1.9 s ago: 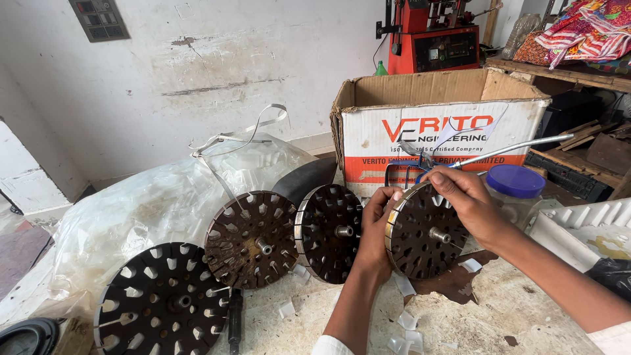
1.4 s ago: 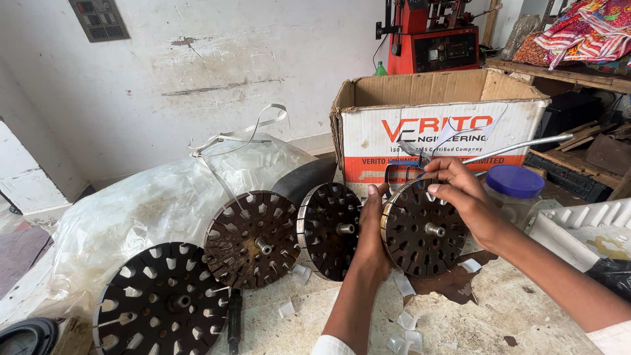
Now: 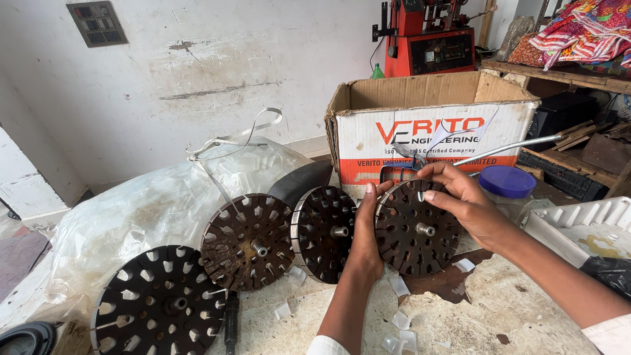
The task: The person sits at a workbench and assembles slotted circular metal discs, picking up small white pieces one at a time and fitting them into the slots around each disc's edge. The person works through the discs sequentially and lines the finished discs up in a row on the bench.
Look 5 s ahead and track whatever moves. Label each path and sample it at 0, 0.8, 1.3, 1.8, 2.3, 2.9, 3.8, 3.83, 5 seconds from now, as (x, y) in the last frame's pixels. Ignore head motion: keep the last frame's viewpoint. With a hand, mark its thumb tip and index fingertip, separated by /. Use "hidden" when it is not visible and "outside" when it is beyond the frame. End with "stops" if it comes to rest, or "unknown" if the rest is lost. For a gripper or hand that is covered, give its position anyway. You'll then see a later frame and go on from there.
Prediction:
small white plastic insert: (421, 196) (422, 199) (422, 195) (437, 200) (441, 204) (438, 206) stops
left hand: (367, 185)/(393, 184) (368, 184)/(396, 186) (370, 186)/(405, 193) (375, 191)/(412, 198) (410, 207)/(414, 189) (403, 199)/(406, 187) (403, 206)/(409, 198) (403, 206)/(408, 198) (406, 209)/(411, 194)
right hand: (426, 196)/(419, 178) (422, 198)/(414, 182) (421, 194)/(420, 176) (441, 207)/(424, 180) (443, 209)/(427, 182) (436, 215)/(421, 183) stops

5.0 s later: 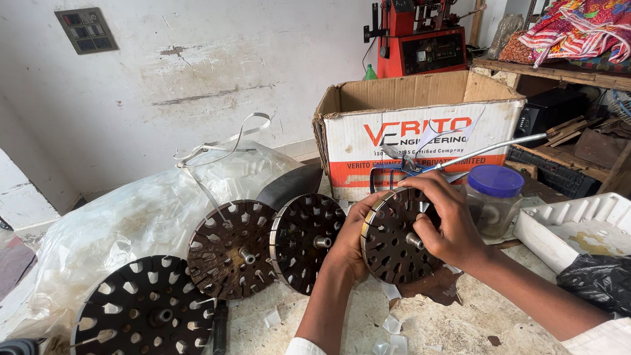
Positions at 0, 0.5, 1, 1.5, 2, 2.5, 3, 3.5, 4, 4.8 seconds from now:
small white plastic insert: (424, 206) (424, 206) (423, 204) (422, 203) (424, 203) (423, 201) (425, 201) (421, 202) (422, 200) (404, 195)
left hand: (397, 210)/(402, 195) (399, 210)/(399, 188) (399, 208)/(402, 189) (396, 206)/(395, 188) (398, 207)/(403, 190) (399, 205)/(404, 198) (395, 203)/(403, 197) (370, 187)/(399, 192) (393, 190)/(396, 174) (395, 191)/(376, 194)
right hand: (425, 218)/(407, 185) (424, 215)/(406, 183) (424, 212)/(405, 182) (423, 211)/(405, 181) (424, 212)/(409, 182) (424, 210)/(408, 181) (426, 208)/(409, 181) (427, 205)/(409, 183) (430, 200)/(416, 185) (412, 185)/(405, 181)

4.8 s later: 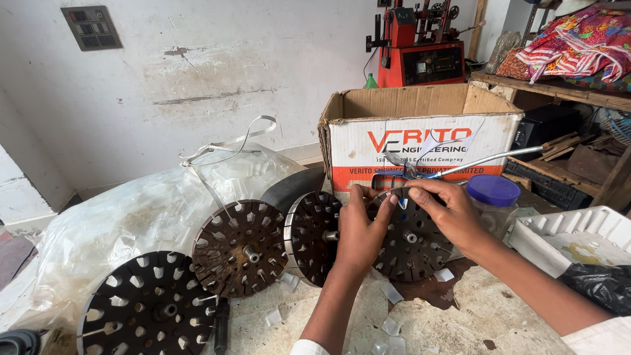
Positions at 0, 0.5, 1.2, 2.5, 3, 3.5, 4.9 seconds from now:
left hand: (395, 197)/(376, 199) (407, 202)/(389, 205) (379, 191)/(377, 209) (383, 191)/(381, 208) (383, 191)/(382, 207) (383, 191)/(381, 208) (370, 188)/(398, 195)
right hand: (412, 192)/(405, 188) (420, 199)/(412, 188) (404, 203)/(403, 193) (410, 202)/(412, 190) (410, 201)/(410, 194) (407, 201)/(410, 191) (424, 192)/(414, 195)

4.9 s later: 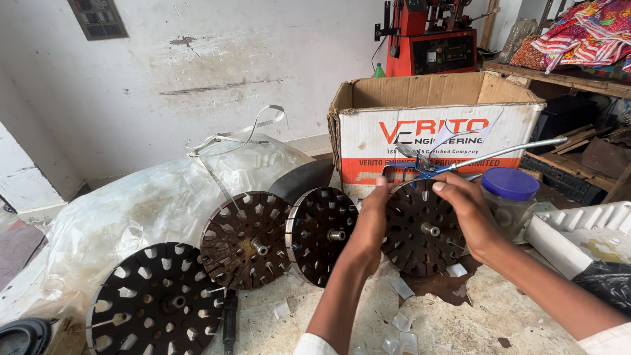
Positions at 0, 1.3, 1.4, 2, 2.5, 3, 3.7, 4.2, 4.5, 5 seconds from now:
slotted metal disc with yellowish rim: (424, 228) (424, 238) (424, 237) (421, 233) (422, 229) (422, 229) (426, 222) (430, 217) stops
dark slotted metal disc with silver rim: (323, 237) (323, 237) (323, 237) (323, 237) (323, 237) (323, 237) (323, 237) (315, 249) (319, 241) (322, 241)
left hand: (380, 181)/(408, 188) (414, 200)/(423, 209) (408, 195)/(416, 207) (390, 188)/(411, 190) (379, 187)/(397, 200) (379, 194)/(400, 200) (381, 226)/(386, 197) (304, 244)/(284, 210) (293, 238)/(288, 215) (289, 234)/(290, 213)
right hand: (436, 185)/(425, 188) (443, 185)/(440, 201) (443, 185)/(440, 201) (440, 181)/(436, 198) (438, 180)/(442, 204) (440, 181)/(442, 204) (456, 180)/(442, 186) (454, 165)/(454, 173) stops

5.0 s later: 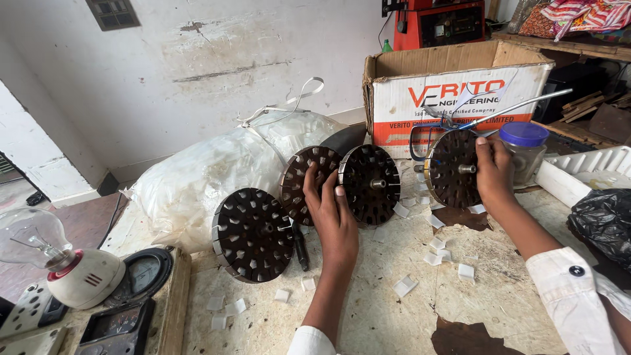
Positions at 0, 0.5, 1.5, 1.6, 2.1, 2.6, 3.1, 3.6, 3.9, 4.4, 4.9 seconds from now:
left hand: (338, 184)/(335, 170) (342, 185)/(338, 168) (360, 192)/(339, 169) (359, 190)/(339, 168) (362, 191)/(337, 168) (370, 195)/(339, 167) (371, 194)/(339, 166) (378, 207)/(334, 163) (380, 207)/(334, 165) (380, 210)/(330, 170) (385, 225)/(331, 183)
right hand: (476, 125)/(474, 134) (478, 124)/(474, 135) (475, 125)/(475, 144) (476, 126)/(474, 142) (477, 125)/(476, 148) (476, 125)/(473, 143) (466, 153)/(488, 141) (459, 167)/(495, 150) (460, 168)/(499, 157) (461, 173)/(495, 178) (461, 197)/(473, 198)

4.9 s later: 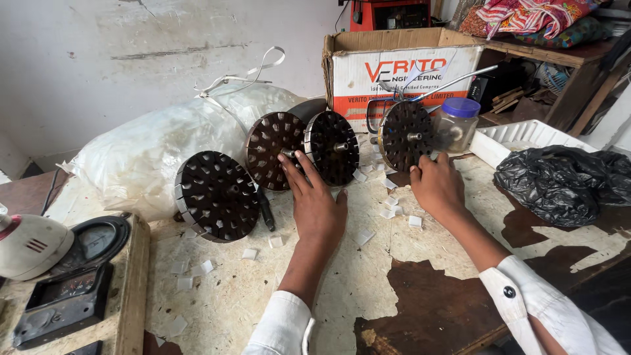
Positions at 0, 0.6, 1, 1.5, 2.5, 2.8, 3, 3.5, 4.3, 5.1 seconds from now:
left hand: (345, 193)/(294, 153) (344, 192)/(290, 157) (337, 187)/(289, 159) (343, 192)/(291, 160) (330, 188)/(302, 165) (330, 182)/(306, 166) (323, 171)/(317, 186) (326, 168)/(316, 184) (329, 175)/(325, 192) (327, 175)/(324, 191)
right hand: (411, 167)/(421, 168) (402, 173)/(428, 164) (402, 170)/(425, 162) (407, 173)/(421, 172) (361, 198)/(373, 186) (352, 210)/(358, 195) (348, 216)/(353, 201) (361, 179)/(354, 177) (364, 189)/(362, 191) (355, 197)/(357, 195)

